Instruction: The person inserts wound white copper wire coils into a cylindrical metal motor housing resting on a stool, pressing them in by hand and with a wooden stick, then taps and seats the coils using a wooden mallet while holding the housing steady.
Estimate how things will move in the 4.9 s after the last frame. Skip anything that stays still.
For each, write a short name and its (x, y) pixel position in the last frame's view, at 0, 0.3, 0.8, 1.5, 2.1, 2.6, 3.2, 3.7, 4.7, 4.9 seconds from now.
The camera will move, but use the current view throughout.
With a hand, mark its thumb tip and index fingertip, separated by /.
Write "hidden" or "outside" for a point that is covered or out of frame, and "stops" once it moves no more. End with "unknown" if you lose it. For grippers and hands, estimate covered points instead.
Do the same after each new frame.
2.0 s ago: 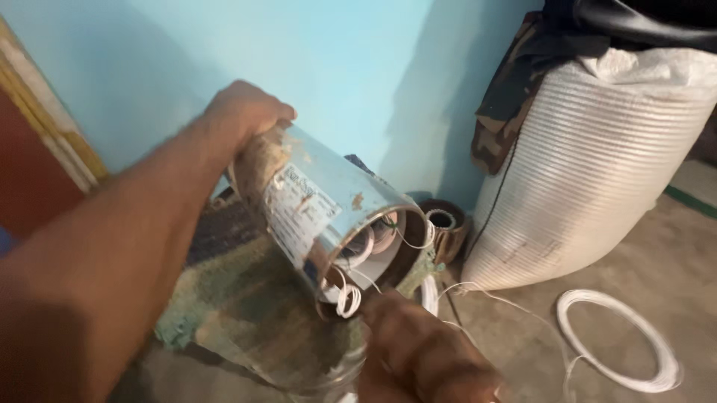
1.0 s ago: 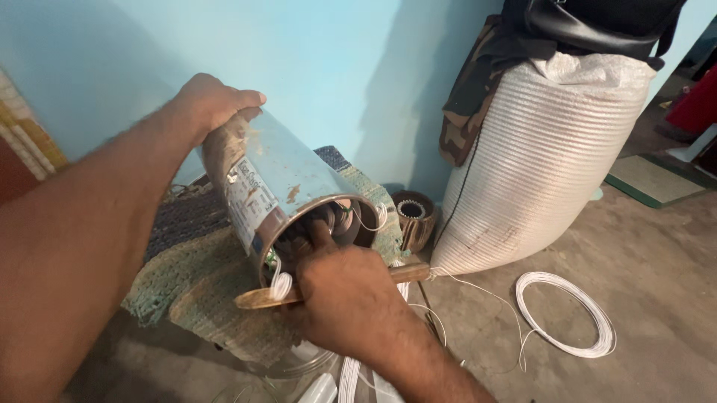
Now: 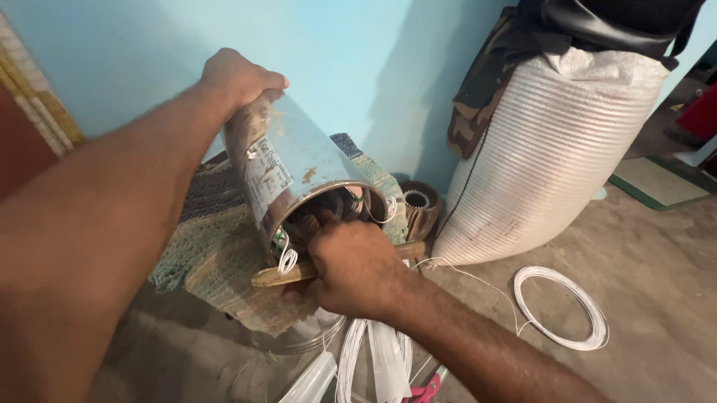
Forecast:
cylindrical metal motor housing: (300, 181) (297, 182) (297, 186) (303, 192) (307, 197) (311, 197) (308, 193) stops
flat wooden stick: (338, 264) (342, 278) (464, 278) (311, 262) (364, 294) (351, 279) (317, 256) (361, 292) (336, 264) (333, 262)
right hand: (296, 301)/(320, 246) (301, 302)/(302, 242) (580, 364)/(565, 356) (332, 320)/(336, 346) (350, 338)/(347, 331) (369, 342)/(362, 315) (319, 272)/(322, 245) (324, 281)/(296, 242) (395, 316)/(361, 326) (392, 326)/(372, 336)

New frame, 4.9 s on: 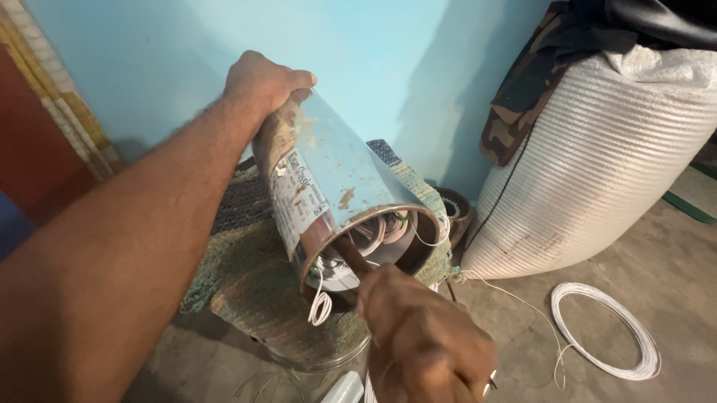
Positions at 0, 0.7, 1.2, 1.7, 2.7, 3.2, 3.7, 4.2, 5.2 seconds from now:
cylindrical metal motor housing: (334, 199) (336, 200) (338, 201) (342, 199) (342, 197) (339, 195) (316, 184) (304, 180) (337, 188)
flat wooden stick: (379, 285) (382, 285) (453, 333) (403, 282) (423, 285) (410, 298) (482, 343) (511, 361) hidden
left hand: (310, 81)/(281, 86) (312, 81)/(284, 86) (312, 80)/(283, 85) (311, 82)/(281, 87) (310, 80)/(281, 85) (310, 79)/(278, 86) (303, 80)/(282, 90) (295, 79)/(266, 90) (324, 247)/(314, 145)
right hand: (456, 371)/(422, 373) (468, 391)/(423, 368) outside/(441, 377) (488, 396)/(430, 354) (486, 393)/(429, 340) (415, 376)/(392, 333) (578, 346)/(561, 358) (483, 324)/(480, 341) (420, 343)/(434, 342)

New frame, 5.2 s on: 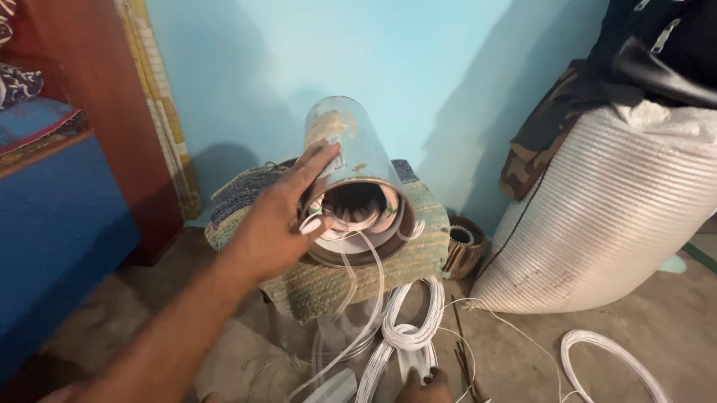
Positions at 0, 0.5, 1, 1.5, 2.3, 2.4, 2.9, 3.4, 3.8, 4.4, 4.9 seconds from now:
cylindrical metal motor housing: (352, 177) (346, 170) (340, 169) (332, 167) (331, 160) (332, 161) (330, 158) (325, 166) stops
left hand: (335, 223)/(338, 140) (301, 226)/(345, 143) (309, 214)/(328, 144) (320, 221)/(335, 139) (305, 256)/(311, 248) (309, 255)/(311, 255) (320, 257)/(323, 254) (308, 264)/(303, 255) (320, 219)/(282, 180) (326, 226)/(274, 186) (329, 223)/(275, 186)
right hand: (417, 360)/(432, 363) (297, 258)/(332, 213) (295, 247)/(329, 220) (304, 245)/(325, 217) (353, 240)/(355, 234) (351, 226)/(351, 224) (351, 230)/(350, 230) (425, 302)/(420, 298) outside outside outside

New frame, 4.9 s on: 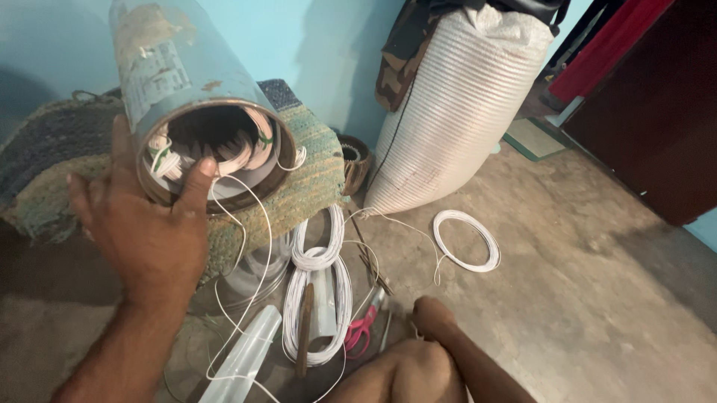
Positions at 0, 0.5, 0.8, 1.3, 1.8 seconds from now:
cylindrical metal motor housing: (190, 92) (200, 96) (204, 92) (207, 96) (200, 91)
small mallet: (393, 323) (418, 293) (402, 202) (349, 197) (338, 201)
left hand: (213, 163)/(116, 125) (225, 165)/(125, 122) (223, 160)/(141, 135) (227, 155)/(160, 132) (228, 157)/(140, 115)
right hand: (406, 316)/(415, 327) (412, 295)/(418, 295) (396, 238)/(385, 244) (319, 233)/(327, 227) (335, 221)/(346, 221)

